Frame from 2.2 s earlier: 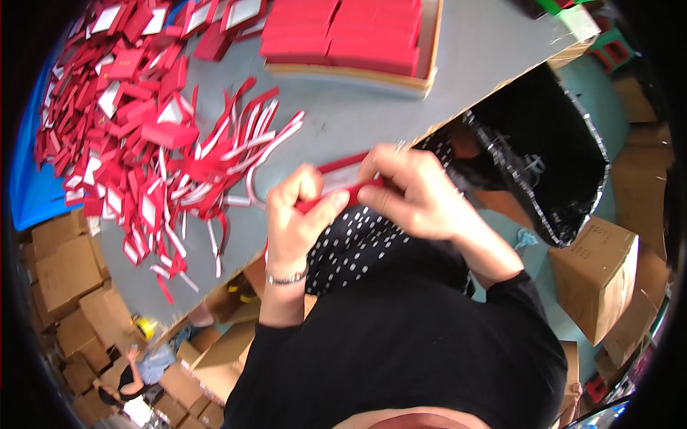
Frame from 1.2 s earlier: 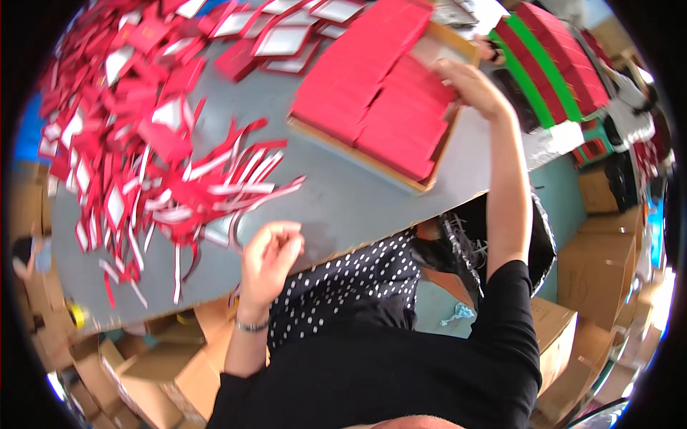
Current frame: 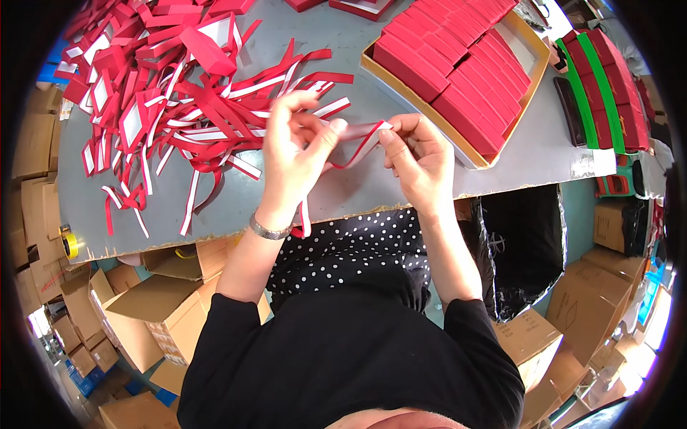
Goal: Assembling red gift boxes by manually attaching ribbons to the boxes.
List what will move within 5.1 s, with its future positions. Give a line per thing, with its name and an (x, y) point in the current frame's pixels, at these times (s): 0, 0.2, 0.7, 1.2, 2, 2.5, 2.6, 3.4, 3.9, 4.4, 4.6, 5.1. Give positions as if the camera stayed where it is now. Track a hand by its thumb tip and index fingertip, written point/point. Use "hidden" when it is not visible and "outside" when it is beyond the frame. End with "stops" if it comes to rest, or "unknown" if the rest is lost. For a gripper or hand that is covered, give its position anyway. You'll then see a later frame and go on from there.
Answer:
red gift box lid: hidden hidden hidden hidden hidden outside outside outside outside outside (271, 30) (343, 208)
red adhesive ribbon: (341, 164) (353, 187) (350, 188) (353, 215) (345, 184) (419, 199) (419, 188) (383, 162) (382, 194) (372, 208) (392, 204) (397, 206)
left hand: (341, 124)/(319, 101) (362, 151)/(358, 143) (353, 158)/(355, 156) (363, 168)/(363, 162) (223, 131)/(241, 118) (405, 185)/(408, 183) (393, 171)/(398, 172) (373, 149)/(373, 156) outside/(233, 0) (257, 1)/outside (265, 34)/(260, 11) (350, 224)/(338, 207)
right hand: (382, 134)/(385, 133) (376, 149)/(379, 145) (377, 156)/(379, 147) (379, 173)/(379, 166) (557, 261)/(553, 264) (412, 203)/(427, 189) (416, 193)/(428, 184) (390, 176)/(401, 170) (386, 199)/(393, 194) (375, 212)/(381, 208) (403, 202)/(408, 201) (384, 213)/(396, 211)

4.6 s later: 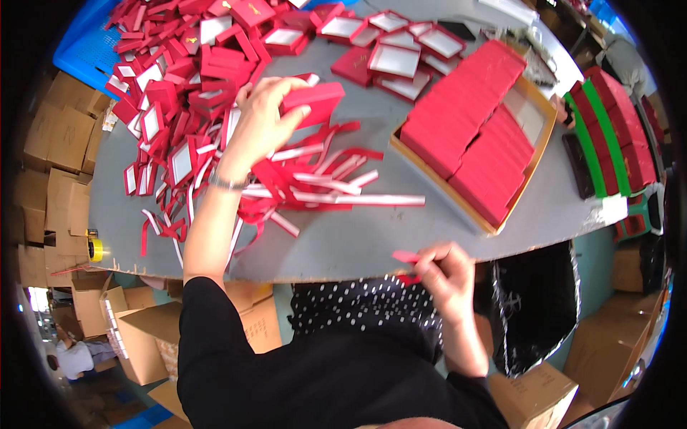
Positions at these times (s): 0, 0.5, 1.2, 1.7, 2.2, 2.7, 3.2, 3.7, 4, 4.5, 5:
red gift box lid: (311, 104) (367, 266) (373, 266) (372, 265) (372, 266) (357, 255) (322, 257) (302, 244) (282, 231) (322, 254) (345, 265)
red adhesive ribbon: (408, 264) (412, 266) (423, 267) (424, 269) (426, 271) (415, 269) (390, 261) (413, 282) (407, 257) (402, 270) (397, 273)
left hand: (306, 107)/(302, 85) (372, 279)/(363, 264) (379, 279)/(369, 267) (386, 278)/(367, 265) (383, 272)/(365, 267) (357, 270)/(343, 275) (327, 271)/(310, 283) (303, 260)/(280, 264) (285, 249)/(262, 258) (318, 271)/(284, 257) (299, 253)/(296, 251)
right hand: (418, 263)/(422, 262) (400, 271)/(411, 270) (408, 267)/(416, 271) (407, 270)/(417, 273) (408, 274)/(416, 273) (440, 270)/(440, 259) (393, 264)/(408, 249) (490, 284)/(489, 283) (466, 260)/(469, 248) (449, 265)/(454, 264) (411, 274)/(419, 272)

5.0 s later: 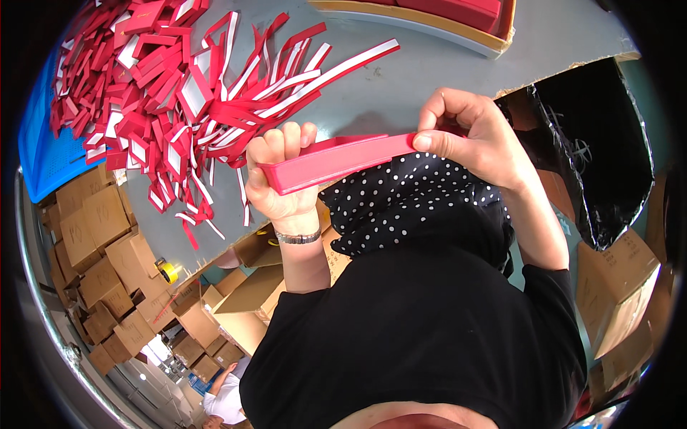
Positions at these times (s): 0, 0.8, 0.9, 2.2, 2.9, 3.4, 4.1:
red gift box lid: (324, 162) (388, 120) (388, 130) (370, 129) (379, 139) (362, 136) (380, 148)
red adhesive ribbon: (392, 146) (409, 150) (405, 157) (429, 126) (422, 139) (406, 139) (405, 148)
left hand: (249, 177)/(267, 173) (387, 167)/(358, 109) (413, 180)/(385, 124) (351, 160)/(326, 160) (325, 157)/(312, 160) (293, 153)/(296, 153) (300, 157)/(310, 159)
right hand: (415, 141)/(429, 135) (425, 149)/(423, 136) (423, 153)/(418, 140) (467, 116)/(475, 113) (439, 139)/(442, 127) (456, 136)/(457, 122) (442, 128)/(445, 125)

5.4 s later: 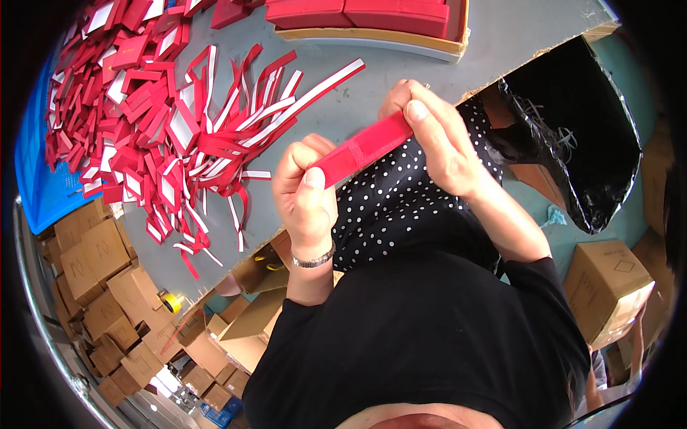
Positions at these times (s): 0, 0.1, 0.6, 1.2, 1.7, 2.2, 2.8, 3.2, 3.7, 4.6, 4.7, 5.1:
red gift box lid: (363, 149) (364, 152) (358, 167) outside outside outside hidden hidden hidden hidden hidden hidden
red adhesive ribbon: (363, 150) (364, 153) (362, 167) outside hidden hidden hidden hidden hidden hidden hidden hidden
red adhesive ribbon: (306, 99) (306, 99) (306, 99) (306, 99) (306, 99) (308, 103) (317, 124) (308, 127) (300, 128) (293, 128) (297, 135) (297, 132)
red adhesive ribbon: hidden hidden hidden hidden hidden hidden hidden (311, 115) (316, 92) stops
left hand: (315, 177)/(320, 176) (322, 172)/(321, 178) (362, 154)/(330, 177) (354, 142)/(338, 116) (336, 128)/(336, 120) (329, 88)/(318, 77) (330, 108)/(313, 104) (356, 129)/(367, 125) (352, 126)/(362, 121) (353, 143)/(358, 145) (353, 144)/(357, 147) (361, 143)/(359, 144)
right hand: (405, 105)/(393, 117) (405, 112)/(395, 127) (399, 145)/(391, 157) outside outside unknown

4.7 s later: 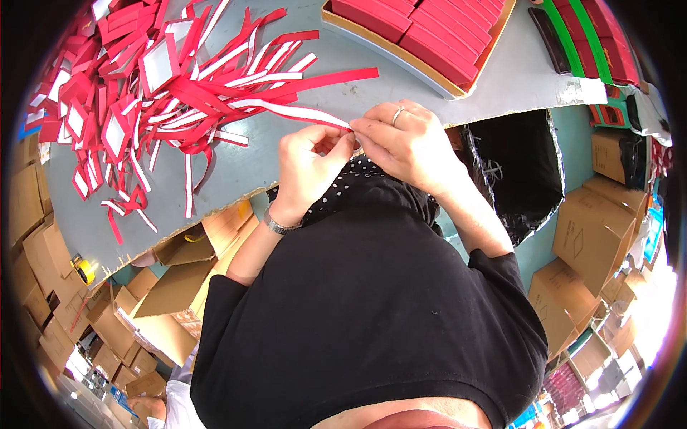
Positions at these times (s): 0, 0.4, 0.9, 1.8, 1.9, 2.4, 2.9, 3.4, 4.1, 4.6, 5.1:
red gift box lid: outside outside outside outside outside outside (270, 70) (318, 103) (329, 129) (342, 169) (346, 189)
red adhesive ribbon: (292, 110) (292, 108) (359, 145) (407, 133) (405, 136) (382, 148) (388, 113) (413, 188) (376, 159) (384, 154) (355, 183)
white ribbon backing strip: (298, 112) (299, 109) (496, 141) hidden hidden hidden hidden hidden hidden hidden hidden
left hand: (349, 136)/(349, 140) (357, 138)/(353, 138) (213, 202)/(211, 204) (366, 31)/(367, 25) outside outside (223, 53)/(242, 44) (282, 112)/(293, 98) (321, 156)/(319, 94) (347, 176)/(331, 174) (340, 186)/(334, 189)
right hand: (370, 138)/(362, 126) (375, 134)/(379, 131) (542, 151)/(543, 152) (416, 128)/(420, 127) (408, 136)/(411, 136) (382, 140)/(386, 134) (386, 111)/(393, 122) (442, 156)/(442, 159) (378, 124)/(378, 133) (398, 143)/(400, 157) (374, 185)/(389, 187)

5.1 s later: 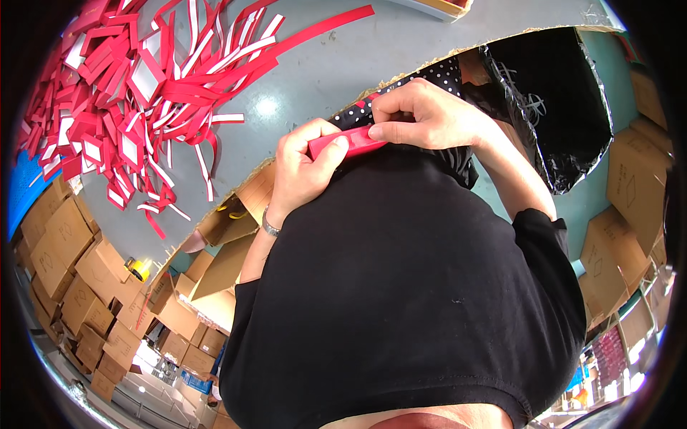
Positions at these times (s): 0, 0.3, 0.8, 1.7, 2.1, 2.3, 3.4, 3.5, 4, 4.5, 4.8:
red gift box lid: (348, 143) (344, 143) (338, 144) (271, 153) (228, 164) (228, 160) (230, 154) (230, 151) (211, 119) (196, 98) (202, 100)
red adhesive ribbon: (365, 134) (362, 135) (360, 133) (361, 116) (327, 107) (321, 100) (300, 123) (295, 124) (279, 104) (264, 93) (265, 100)
left hand: (342, 141)/(338, 146) (343, 140)/(337, 147) (344, 141)/(332, 152) (265, 157)/(237, 169) (225, 168)/(208, 179) (222, 166)/(207, 177) (179, 173)/(190, 167) (176, 171)/(192, 164) (171, 129)/(196, 122) (167, 111)/(188, 106) (177, 111)/(199, 109)
right hand: (376, 133)/(397, 132) (372, 134)/(396, 130) (375, 135)/(397, 127) (400, 119)/(402, 111) (423, 72)/(419, 59) (411, 78)/(389, 56) (352, 110)/(364, 104) (343, 112)/(358, 106) (295, 108)/(293, 96) (292, 98)/(307, 103) (289, 105)/(304, 108)

